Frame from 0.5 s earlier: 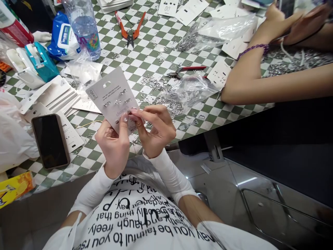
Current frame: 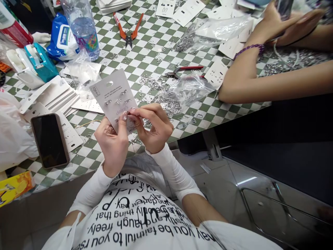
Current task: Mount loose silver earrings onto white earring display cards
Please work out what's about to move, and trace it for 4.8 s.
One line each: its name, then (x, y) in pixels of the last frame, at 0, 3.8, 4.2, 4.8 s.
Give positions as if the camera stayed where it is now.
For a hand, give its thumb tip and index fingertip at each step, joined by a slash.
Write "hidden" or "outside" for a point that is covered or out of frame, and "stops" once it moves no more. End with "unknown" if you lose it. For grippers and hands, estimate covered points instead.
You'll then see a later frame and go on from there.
white display card with mounted earrings: (114, 100) (114, 133) stops
small clear plastic bag: (82, 72) (58, 67) (10, 73) (11, 76)
white earring display card: hidden (83, 69) (83, 69) (69, 61)
white earring display card: (87, 104) (87, 104) (87, 104) (95, 111)
left hand: (127, 113)/(126, 122) (65, 80)/(69, 82) (32, 91)/outside (76, 102)/(89, 101)
right hand: (132, 116)/(129, 114) (177, 53)/(165, 35) (118, 83)/(111, 79) (89, 62)/(82, 67)

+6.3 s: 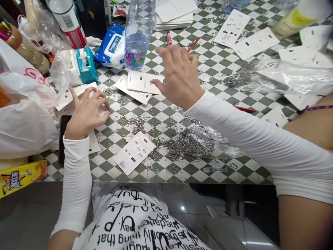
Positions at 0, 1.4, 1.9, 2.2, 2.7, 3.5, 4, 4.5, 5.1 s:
white display card with mounted earrings: (134, 153) (134, 153) (134, 153) (134, 153) (134, 153) (134, 153) (134, 153) (140, 151) (136, 165)
small silver earring: hidden hidden (133, 112) (143, 112) (147, 122) (152, 153) (156, 168) (164, 161) (151, 159)
left hand: (108, 110)/(108, 113) (102, 111)/(105, 110) (131, 111)/(132, 117) (117, 111)/(119, 112) (109, 121)/(109, 122) (143, 149)/(138, 158) (154, 165)/(151, 176) (147, 156)/(138, 140) (120, 152)/(127, 146)
right hand: (151, 82)/(152, 53) (113, 117)/(113, 119) (129, 115)/(135, 119) (135, 115)/(141, 118) (145, 124)/(148, 123) (152, 163)/(151, 152) (155, 167)/(158, 172) (165, 157)/(168, 158) (150, 160)/(152, 159)

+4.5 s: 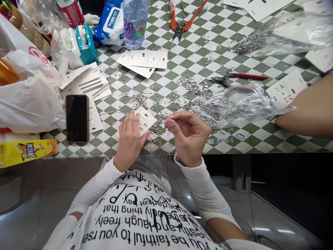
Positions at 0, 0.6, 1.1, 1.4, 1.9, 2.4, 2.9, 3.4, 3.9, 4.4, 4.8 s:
white display card with mounted earrings: (142, 122) (136, 130) (136, 125) (137, 124) (140, 123) (141, 125) (142, 126) (145, 134) (149, 133) (153, 133) (151, 135)
small silver earring: (164, 124) (151, 120) (150, 123) (146, 125) (148, 123) (147, 123) hidden hidden hidden hidden hidden
left hand: (149, 129)/(140, 113) (122, 117)/(129, 116) (135, 118)/(132, 111) (138, 120)/(135, 114) (141, 122)/(138, 117) (145, 121)/(138, 108) (150, 120)/(140, 116) (154, 127)/(145, 128) (159, 130)/(150, 123) (163, 131)/(153, 127) (161, 131)/(149, 128)
right hand: (166, 121)/(169, 119) (150, 122)/(152, 119) (150, 126)/(151, 122) (145, 129)/(147, 126) (148, 127)/(150, 124) (154, 123)/(164, 120) (221, 122)/(225, 121) (171, 129)/(170, 129) (175, 129)/(175, 131) (171, 127)/(167, 132) (173, 128)/(165, 137)

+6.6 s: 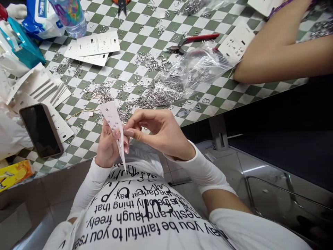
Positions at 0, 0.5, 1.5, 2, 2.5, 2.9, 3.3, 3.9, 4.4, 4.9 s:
white display card with mounted earrings: (116, 132) (117, 132) (120, 130) (122, 131) (92, 129) (90, 126) (90, 125) (90, 129) (93, 129) (98, 126)
left hand: (119, 129)/(114, 125) (122, 129)/(119, 121) (125, 128)/(123, 122) (127, 127)/(126, 122) (91, 123)/(90, 116) (87, 122)/(88, 117) (88, 119)/(88, 116) (88, 121)/(88, 117) (90, 119)/(94, 117) (96, 120)/(100, 118)
right hand: (123, 137)/(126, 132) (124, 137)/(127, 134) (127, 138)/(129, 130) (128, 138)/(131, 133) (141, 103)/(137, 100) (140, 94)/(136, 94) (141, 92)/(136, 90) (137, 88)/(137, 89) (101, 112)/(110, 114) (98, 122)/(104, 120)

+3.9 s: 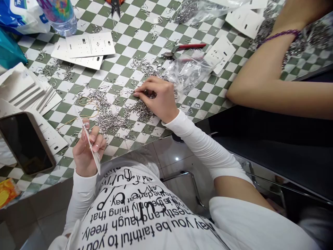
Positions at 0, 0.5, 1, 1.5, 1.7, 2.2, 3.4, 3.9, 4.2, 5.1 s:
white display card with mounted earrings: (90, 142) (93, 142) (100, 139) (102, 136) (101, 135) (101, 136) (104, 135) (102, 140) (103, 142) (23, 197)
left hand: (89, 135)/(85, 127) (91, 133)/(93, 128) (99, 133)/(100, 129) (102, 132)/(102, 131) (103, 128)/(101, 127) (101, 126)/(102, 134) (106, 129)/(105, 131) (103, 134)/(100, 133) (105, 139)/(101, 135) (19, 197)/(29, 190)
right hand: (135, 93)/(134, 95) (107, 127)/(113, 126) (106, 141)/(109, 134) (105, 140)/(109, 133) (105, 140)/(109, 133) (113, 132)/(114, 132) (111, 141)/(110, 137) (111, 148)/(113, 136) (109, 152)/(111, 141) (62, 158)/(64, 156)

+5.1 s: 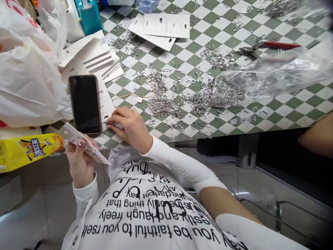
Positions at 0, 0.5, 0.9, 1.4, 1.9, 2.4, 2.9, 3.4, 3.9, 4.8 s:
white display card with mounted earrings: (83, 143) (113, 153) (94, 142) (75, 139) (70, 146) (59, 146) (74, 134) (119, 126) (169, 117) (167, 111)
black smartphone: (85, 105) (85, 105) (78, 107) (74, 102) (71, 102) (71, 101) (77, 106) (75, 108) stops
white earring display card: (105, 101) (105, 101) (84, 81) (87, 82) (88, 78) stops
left hand: (85, 140)/(84, 140) (123, 162)/(117, 159) (108, 145)/(103, 143) (85, 138)/(78, 141) (67, 143)/(63, 145) (58, 144)/(58, 143) (76, 129)/(73, 126) (118, 118)/(116, 117) (174, 106)/(163, 118) (183, 97)/(161, 97)
right hand: (108, 124)/(109, 124) (106, 112)/(104, 114) (112, 110)/(101, 109) (123, 114)/(121, 117) (101, 138)/(89, 130) (115, 108)/(114, 106) (111, 99)/(112, 101) (137, 122)/(137, 121) (204, 113)/(192, 113) (212, 118)/(212, 114)

